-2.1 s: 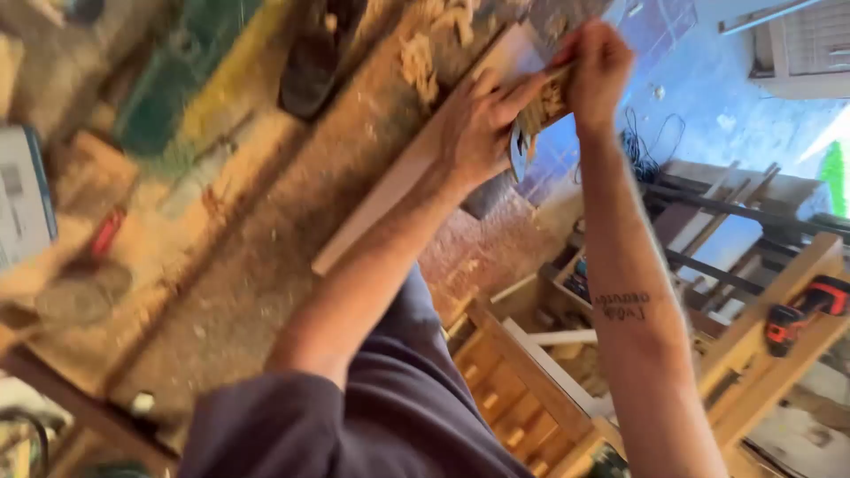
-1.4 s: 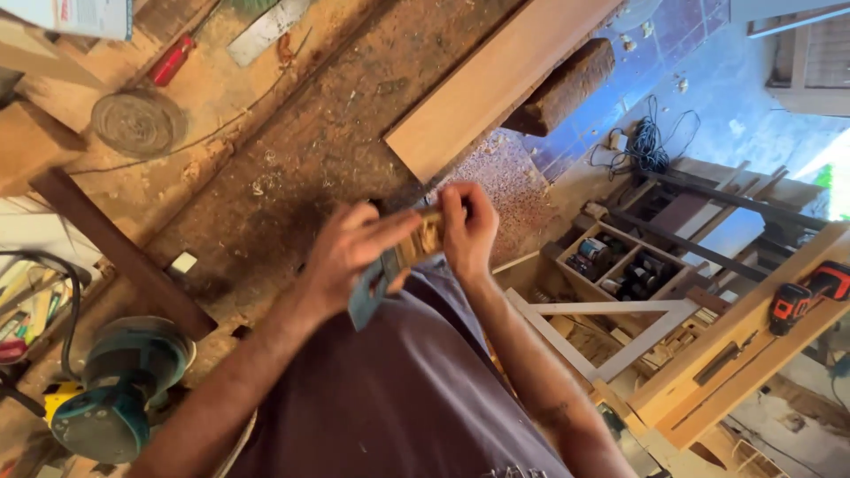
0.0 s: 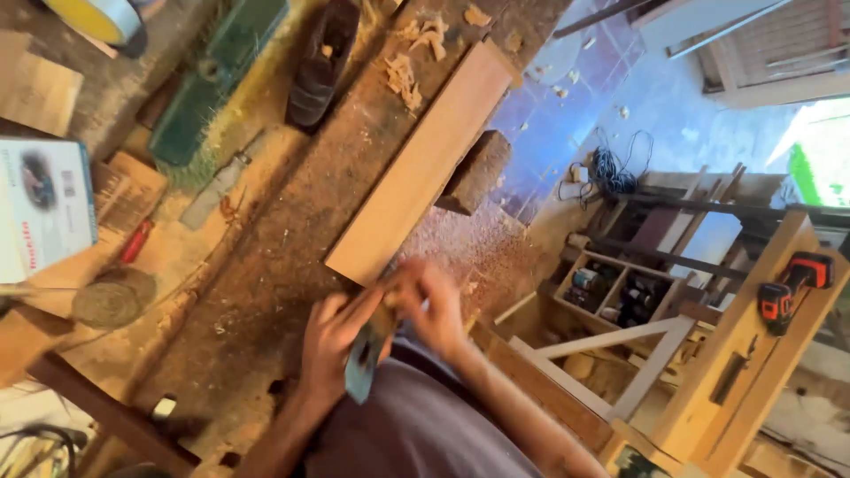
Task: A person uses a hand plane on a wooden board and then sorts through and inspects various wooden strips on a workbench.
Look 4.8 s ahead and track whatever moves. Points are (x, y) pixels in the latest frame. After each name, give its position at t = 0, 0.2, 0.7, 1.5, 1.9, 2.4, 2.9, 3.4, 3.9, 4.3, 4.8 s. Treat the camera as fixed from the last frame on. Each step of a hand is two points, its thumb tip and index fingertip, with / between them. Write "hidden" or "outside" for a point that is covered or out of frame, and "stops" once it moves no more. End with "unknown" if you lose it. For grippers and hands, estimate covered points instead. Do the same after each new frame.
light wooden hand plane: (379, 323) (361, 368) (382, 393) (500, 76) (540, 38) (421, 290) (363, 336) (506, 66) (491, 93) (343, 321) (266, 475)
left hand: (385, 334)/(382, 284) (368, 385)/(371, 337) (384, 408)/(385, 363) (487, 49)/(513, 39) (545, 57)/outside (427, 299)/(432, 251) (380, 330)/(362, 293) (525, 64)/(518, 13) (504, 127)/(496, 59) (359, 330)/(329, 289) (288, 469)/(241, 449)
right hand: (392, 284)/(399, 276) (371, 365)/(372, 347) (465, 355)/(450, 357) (520, 40)/(501, 47) outside (445, 275)/(444, 266) (376, 276)/(380, 264) (529, 18)/(519, 24) (516, 89)/(500, 76) (476, 200)/(478, 201) (479, 221)/(474, 227)

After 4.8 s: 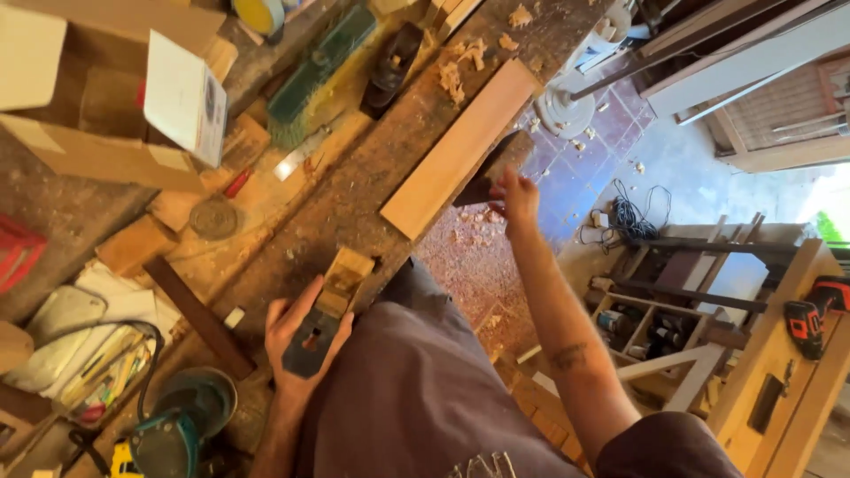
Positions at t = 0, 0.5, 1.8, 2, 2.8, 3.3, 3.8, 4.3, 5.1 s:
light wooden hand plane: (331, 307) (360, 273) (356, 273) (368, 268) (366, 232) (367, 194) outside (433, 145) (463, 91)
left hand: (347, 311)/(317, 276) (381, 284)/(342, 251) (378, 275)/(339, 245) (391, 275)/(357, 243) (384, 232)/(369, 191) (379, 210)/(375, 172) outside (441, 152)/(441, 109) (469, 99)/(472, 68)
right hand: (506, 166)/(501, 178) (479, 92)/(527, 104) (432, 232)/(415, 164) (436, 222)/(417, 165) (393, 250)/(371, 195) (386, 182)/(371, 161) (554, 15)/outside (463, 118)/(462, 107) (492, 68)/(481, 69)

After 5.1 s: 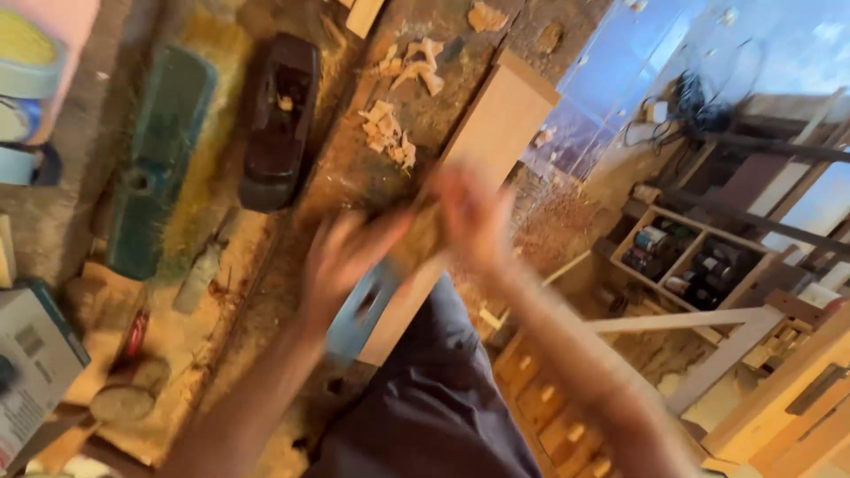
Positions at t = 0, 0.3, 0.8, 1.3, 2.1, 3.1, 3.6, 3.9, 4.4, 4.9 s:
light wooden hand plane: (393, 266) (550, 46) (353, 430) (311, 448) (437, 305) (573, 93) (389, 352) outside outside (526, 152)
left hand: (405, 276)/(401, 223) (564, 84)/outside (369, 435)/(359, 399) (327, 441)/(325, 397) (453, 334)/(449, 268) (584, 126)/(588, 60) (408, 356)/(383, 309) outside outside/(327, 468) (541, 170)/(543, 99)
right hand: (443, 188)/(425, 188) outside (393, 341)/(390, 343) (343, 364)/(339, 364) (490, 202)/(482, 207) (629, 0)/(622, 33) (426, 267)/(462, 221) (413, 289)/(441, 249) (350, 413)/(342, 405) (578, 44)/(562, 56)

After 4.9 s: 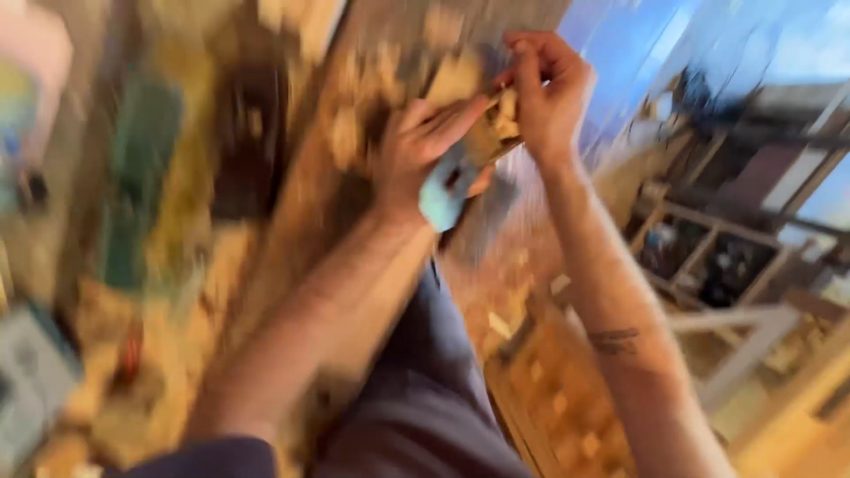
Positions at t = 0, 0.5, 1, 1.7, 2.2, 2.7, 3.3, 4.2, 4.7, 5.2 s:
light wooden hand plane: (478, 146) (379, 351) (291, 464) (473, 139) outside (372, 265) (378, 268) (400, 137) (404, 209) outside
left hand: (490, 163)/(483, 93) (391, 358)/(384, 318) (314, 462)/(301, 423) (487, 183)/(476, 110) outside/(286, 454) (391, 269)/(381, 217) (398, 278)/(377, 225) (387, 155)/(391, 106) (417, 220)/(383, 153) outside
right hand: (521, 35)/(510, 47) (419, 252)/(415, 264) (331, 379)/(321, 373) (527, 26)/(515, 32) (302, 400)/(296, 394) (409, 166)/(399, 174) (417, 152)/(406, 162) (428, 39)/(417, 47) (443, 139)/(449, 130) (401, 416)/(401, 375)

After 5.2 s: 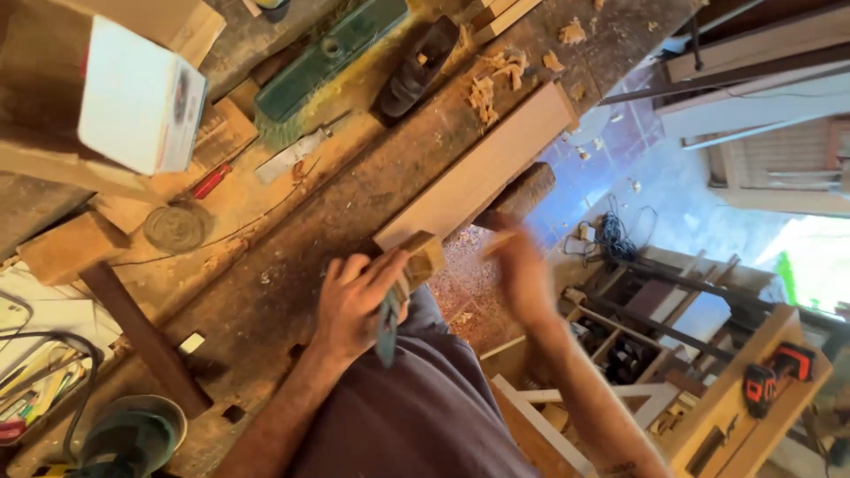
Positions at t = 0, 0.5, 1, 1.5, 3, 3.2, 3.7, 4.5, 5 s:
light wooden hand plane: (402, 281) (363, 276) (521, 126) (541, 128) (609, 72) (561, 124) (383, 299) (592, 72) (453, 213)
left hand: (408, 301)/(408, 254) (374, 287)/(384, 239) (547, 97)/(558, 66) (557, 123)/(563, 73) (615, 72)/(629, 24) (573, 127)/(590, 70) (388, 315)/(386, 269) (616, 52)/(614, 16) (492, 192)/(487, 147)
right hand: (505, 241)/(503, 221) (386, 221)/(378, 206) (568, 44)/(568, 21) (587, 116)/(597, 92) (663, 16)/outside (611, 87)/(617, 64) (513, 248)/(539, 222) outside/(611, 16) (488, 143)/(487, 144)

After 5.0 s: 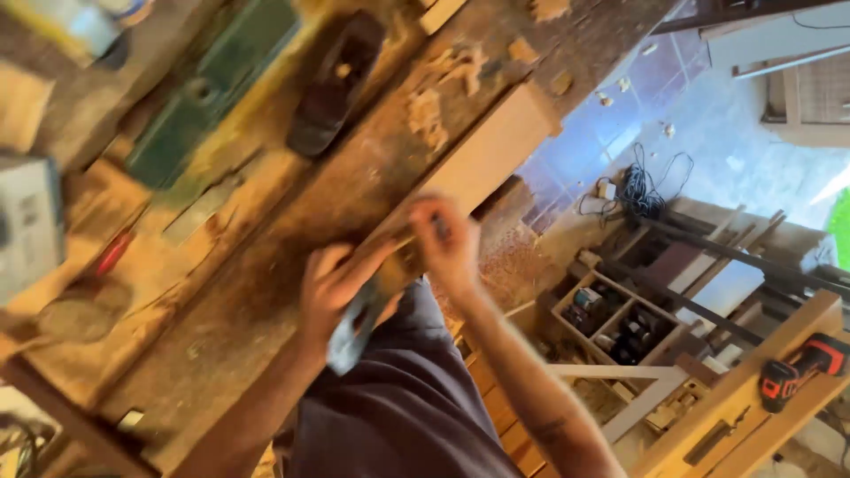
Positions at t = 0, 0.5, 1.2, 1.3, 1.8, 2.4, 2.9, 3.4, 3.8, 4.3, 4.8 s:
light wooden hand plane: (382, 285) (280, 365) (585, 100) (518, 170) (175, 421) (144, 451) (144, 451) (144, 451) (144, 451) (144, 451) hidden
dark brown hand plane: (336, 84) (336, 84) (336, 84) (336, 84) (349, 105) (296, 356) (295, 370) (397, 227) (554, 106) (271, 391) (387, 254)
left hand: (403, 300)/(393, 242) (286, 391)/(274, 340) (576, 115)/(601, 33) (507, 201)/(526, 115) (182, 448)/(97, 458) outside/(180, 472) (276, 429)/(238, 387) (398, 232)/(378, 178) (542, 151)/(561, 65) (270, 422)/(242, 373) (363, 257)/(352, 211)
right hand: (413, 210)/(413, 208) (291, 300)/(287, 300) outside/(630, 9) (587, 52)/(568, 64) (332, 152)/(329, 157) (266, 436)/(271, 444) (269, 456)/(249, 372) (429, 197)/(418, 174) (550, 125)/(562, 55) (271, 417)/(270, 356) (394, 251)/(395, 223)

